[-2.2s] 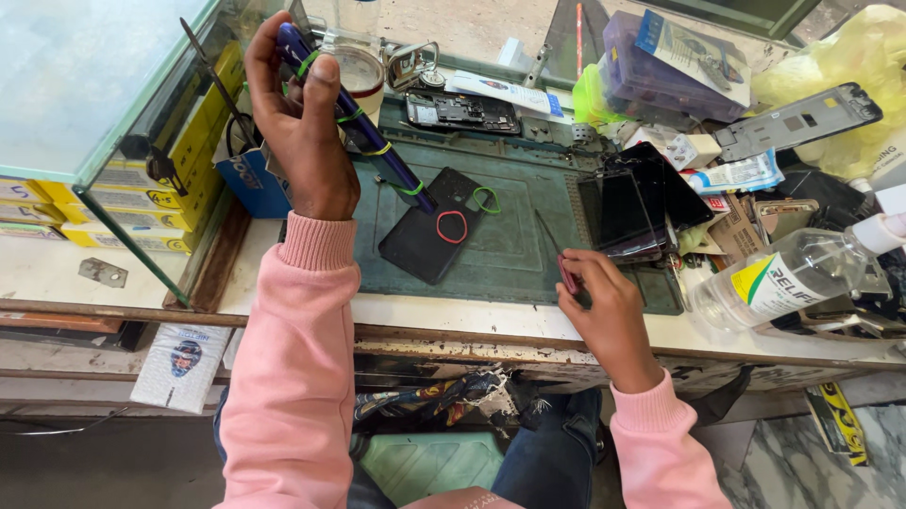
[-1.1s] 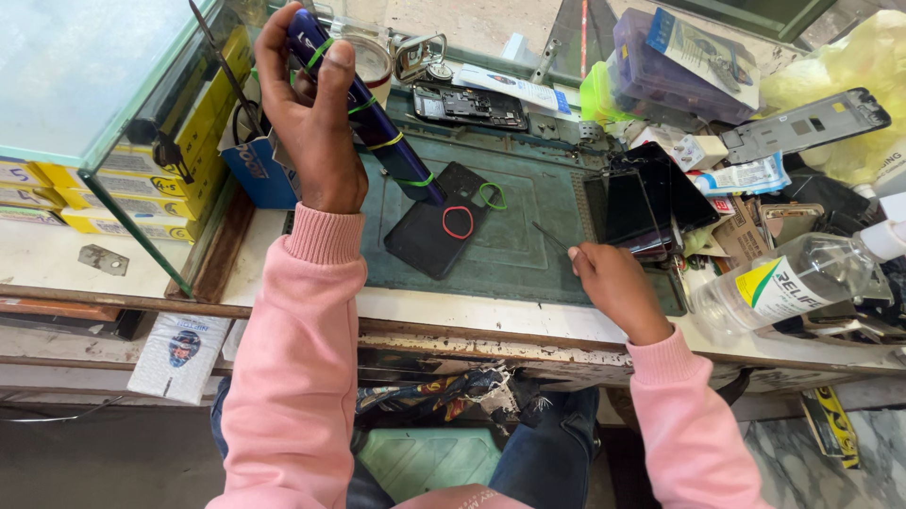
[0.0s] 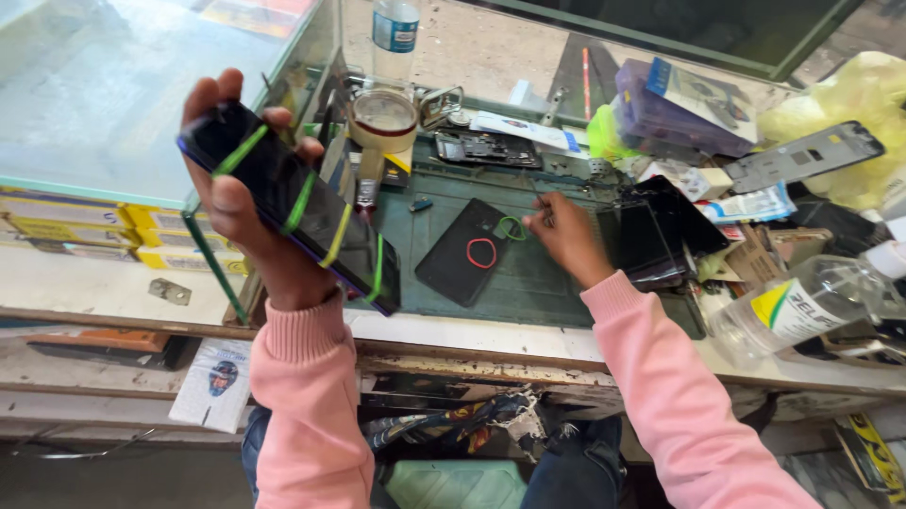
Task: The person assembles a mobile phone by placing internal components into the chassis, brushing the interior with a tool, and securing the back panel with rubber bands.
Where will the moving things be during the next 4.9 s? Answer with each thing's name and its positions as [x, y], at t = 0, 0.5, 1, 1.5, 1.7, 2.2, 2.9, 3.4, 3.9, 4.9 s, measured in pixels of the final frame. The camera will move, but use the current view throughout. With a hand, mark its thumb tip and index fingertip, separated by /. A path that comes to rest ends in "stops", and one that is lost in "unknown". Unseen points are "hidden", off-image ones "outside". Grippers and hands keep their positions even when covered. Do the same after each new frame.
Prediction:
blue smartphone: [294, 202] [295, 289] [327, 290] [349, 266] [359, 271] [378, 228] [517, 218] [536, 243] [517, 221] [465, 162]
thin red-handled screwdriver: [546, 215] [514, 211] [492, 210] hidden hidden hidden hidden hidden [576, 220] [543, 233]
small blue phone component: [420, 205] [420, 205] [420, 205] [407, 209] [421, 187] [459, 230] hidden hidden hidden hidden
green rubber band: [241, 150] [240, 257] [278, 245] [306, 225] [317, 221] [344, 165] [537, 164] [563, 184] [609, 171] hidden
green rubber band: [300, 202] [303, 288] [329, 282] [346, 257] [353, 255] [375, 210] [520, 202] [545, 231] [518, 209] [465, 149]
yellow rubber band: [337, 236] [337, 313] [362, 305] [372, 281] [377, 282] [393, 243] [512, 232] [529, 257] [509, 236] [464, 184]
green rubber band: [512, 228] [490, 230] [455, 235] [455, 235] [455, 235] [455, 235] [455, 235] [455, 235] hidden hidden
left hand: [214, 188]/[214, 93] [243, 310]/[190, 198] [275, 291]/[238, 195] [315, 246]/[277, 180] [326, 242]/[291, 179] [347, 174]/[329, 121] [518, 150]/[555, 139] [564, 189]/[577, 169] [541, 168]/[560, 132] [453, 100]/[479, 60]
right hand: [525, 219]/[538, 205] [498, 219]/[503, 216] [489, 220]/[490, 213] [412, 218]/[414, 202] [432, 180]/[432, 178] [540, 205]/[547, 205] [548, 193]/[570, 159] [573, 187]/[586, 185] [610, 168]/[611, 171] [541, 244]/[554, 239]

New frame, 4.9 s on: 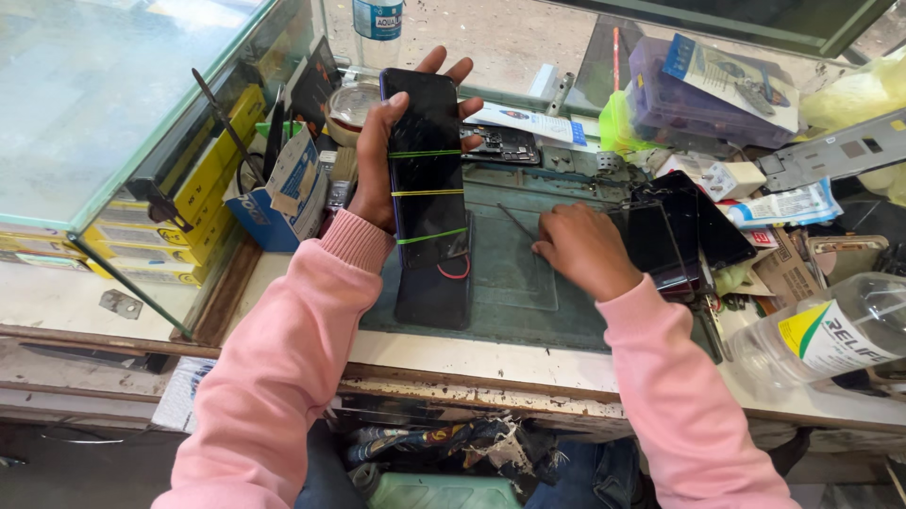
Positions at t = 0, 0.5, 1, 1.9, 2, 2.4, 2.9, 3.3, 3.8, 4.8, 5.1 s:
blue smartphone: [426, 167] [429, 177] [450, 190] [494, 179] [493, 175] [476, 177] [462, 176] [458, 169] [473, 181] [512, 208] [517, 208]
thin red-handled screwdriver: [535, 238] [496, 217] [494, 204] [533, 154] [533, 149] [521, 149] [513, 162] [521, 167] [509, 176] [575, 162] [580, 167]
green rubber band: [425, 153] [429, 159] [451, 166] [498, 161] [499, 156] [489, 153] [479, 143] [465, 134] [489, 138] [521, 195] [529, 194]
yellow rubber band: [426, 192] [434, 196] [456, 210] [498, 209] [497, 208] [480, 205] [463, 206] [461, 193] [478, 212] hidden hidden
left hand: [401, 98]/[440, 47] [405, 107]/[433, 60] [440, 126]/[457, 76] [513, 179]/[530, 168] [504, 181]/[524, 161] [492, 177]/[502, 163] [480, 175]/[492, 153] [470, 155]/[488, 151] [493, 181]/[502, 150] [522, 225]/[535, 151] [528, 231]/[537, 160]
right hand: [532, 251]/[546, 244] [497, 226]/[495, 209] [498, 230]/[494, 201] [544, 196]/[533, 158] [542, 189]/[534, 154] [532, 190]/[524, 152] [533, 199]/[519, 163] [542, 206]/[524, 169] [524, 217]/[510, 170] [593, 181]/[579, 164] [600, 191]/[577, 175]

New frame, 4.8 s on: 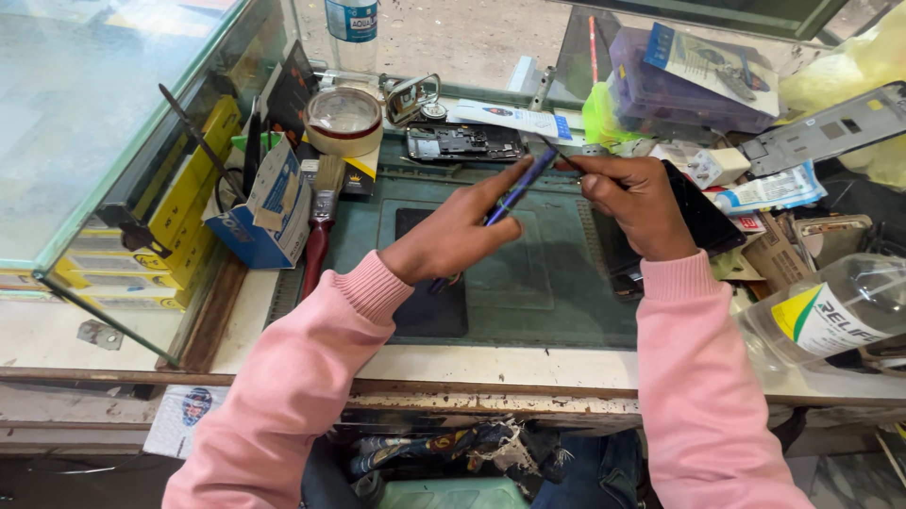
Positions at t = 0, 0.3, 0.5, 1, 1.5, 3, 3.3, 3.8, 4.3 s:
blue smartphone: [504, 209] [509, 210] [504, 202] [493, 201] [502, 206] [470, 204] [466, 214] [485, 185] [484, 176]
thin red-handled screwdriver: [565, 158] [570, 163] [570, 162] [544, 156] [559, 139] [550, 162] [554, 160] [561, 155] [555, 162]
green rubber band: [512, 195] [521, 194] [516, 184] [517, 166] [532, 154] hidden hidden hidden [548, 158]
left hand: [515, 227]/[524, 150] [523, 233]/[527, 159] [522, 223]/[521, 146] [521, 208]/[511, 159] [527, 219]/[523, 146] [497, 178]/[501, 157] [493, 184]/[497, 177] [513, 188]/[503, 140] [490, 217]/[497, 130]
right hand: [584, 177]/[569, 160] [592, 187]/[568, 171] [590, 188]/[560, 174] [557, 193]/[541, 169] [573, 177]/[563, 150] [551, 170]/[536, 158] [547, 170]/[554, 200] [566, 168]/[552, 155] [563, 171]/[559, 158]

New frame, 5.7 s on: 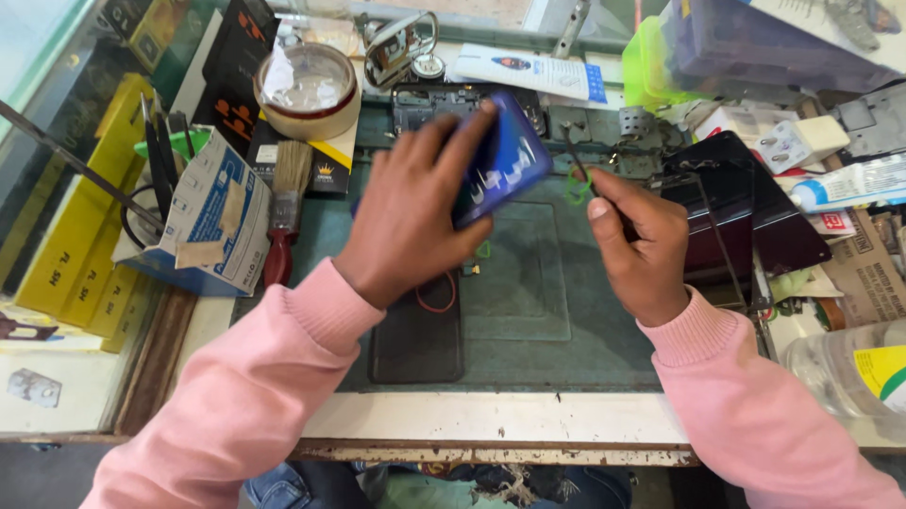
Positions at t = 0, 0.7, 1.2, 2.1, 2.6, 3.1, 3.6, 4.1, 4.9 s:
blue smartphone: [474, 163] [420, 126] [425, 172] [451, 172] [455, 173] [465, 171] [457, 154] [412, 142] [459, 165]
thin red-handled screwdriver: [583, 175] [448, 313] [435, 299] [450, 332] [458, 352] [461, 314] [511, 252] [565, 185] [492, 190]
green rubber band: [578, 188] [453, 305] [439, 301] [427, 278] [432, 361] [440, 333] stops
yellow rubber band: hidden hidden hidden hidden hidden hidden hidden [415, 165] [467, 197]
left hand: [481, 224]/[481, 102] [438, 140]/[408, 104] [445, 167]/[408, 187] [459, 181]/[438, 173] [465, 180]/[441, 171] [474, 174]/[456, 165] [458, 176]/[439, 147] [394, 68]/[447, 67] [429, 126]/[483, 107]
right hand: [596, 196]/[593, 166] [477, 316]/[460, 292] [489, 292]/[442, 275] [472, 301]/[404, 295] [469, 300]/[425, 283] [454, 332]/[440, 239] [573, 201]/[579, 225] [562, 193]/[538, 203] [521, 244]/[492, 180]

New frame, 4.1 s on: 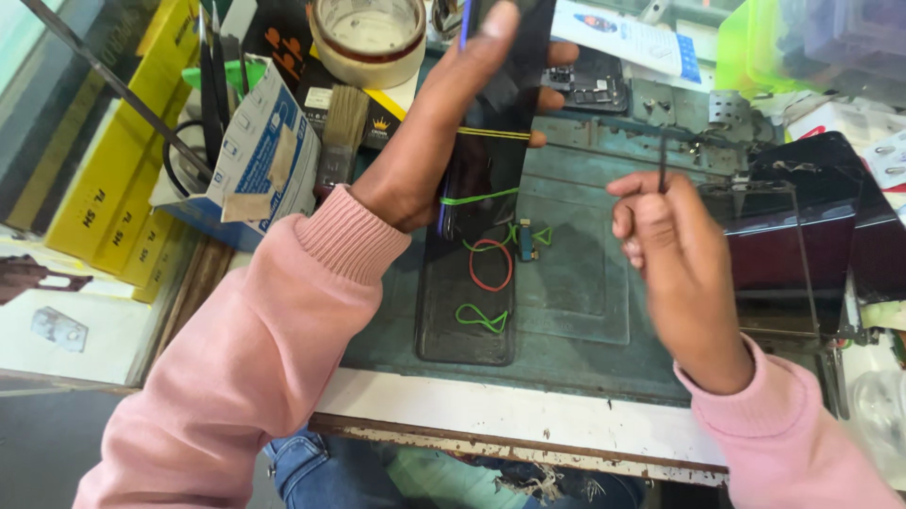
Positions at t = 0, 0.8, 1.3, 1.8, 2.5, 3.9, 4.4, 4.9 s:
blue smartphone: [495, 106] [544, 141] [543, 160] [528, 162] [531, 152] [568, 203] [576, 203] [578, 221]
thin red-handled screwdriver: [661, 181] [571, 174] [578, 197] [562, 211] [554, 203] [609, 184] [621, 175] [630, 188]
yellow rubber band: [494, 134] [545, 179] [545, 188] [522, 196] [528, 187] [569, 241] [591, 214] [599, 207]
left hand: [501, 11]/[549, 18] [528, 90]/[578, 75] [559, 99]/[593, 138] [533, 71]/[579, 140] [540, 75]/[576, 115] [630, 188]/[625, 162] [627, 225]/[621, 199] [628, 261]/[587, 166]
right hand: [663, 191]/[618, 195] [591, 239]/[575, 162] [592, 225]/[586, 180] [580, 248]/[573, 210] [590, 259]/[565, 204] [619, 225]/[617, 183] [633, 225]/[634, 162] [644, 235]/[642, 164]

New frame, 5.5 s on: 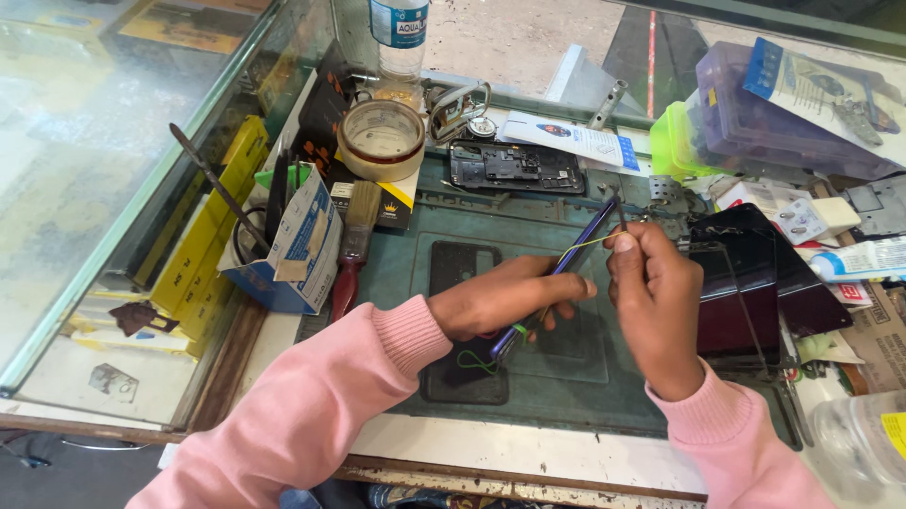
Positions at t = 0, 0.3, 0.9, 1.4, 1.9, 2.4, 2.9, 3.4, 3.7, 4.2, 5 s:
blue smartphone: [559, 271] [562, 275] [577, 297] [589, 296] [526, 201] [467, 162] [474, 170] [476, 175] [473, 179] [476, 171] [476, 165]
thin red-handled screwdriver: [623, 222] [622, 236] [667, 229] [663, 218] hidden hidden hidden hidden hidden hidden hidden
yellow rubber band: [586, 245] [584, 256] [603, 267] [612, 275] [610, 228] [478, 304] [490, 301] [506, 318] [485, 303] [484, 304] [440, 306]
left hand: [586, 288]/[580, 298] [584, 286]/[581, 294] [602, 323]/[570, 273] [588, 336]/[593, 261] [552, 216]/[552, 216] [481, 139]/[502, 148] [492, 147]/[511, 160] [495, 150]/[510, 165] stops
right hand: [617, 237]/[607, 245] [629, 257]/[609, 263] [643, 232]/[652, 267] [668, 227]/[670, 250] [634, 228]/[625, 244] [487, 326]/[486, 308] [500, 311]/[493, 287] [497, 314]/[498, 295] [512, 318]/[489, 280] [495, 323]/[498, 286] [542, 328]/[469, 310]

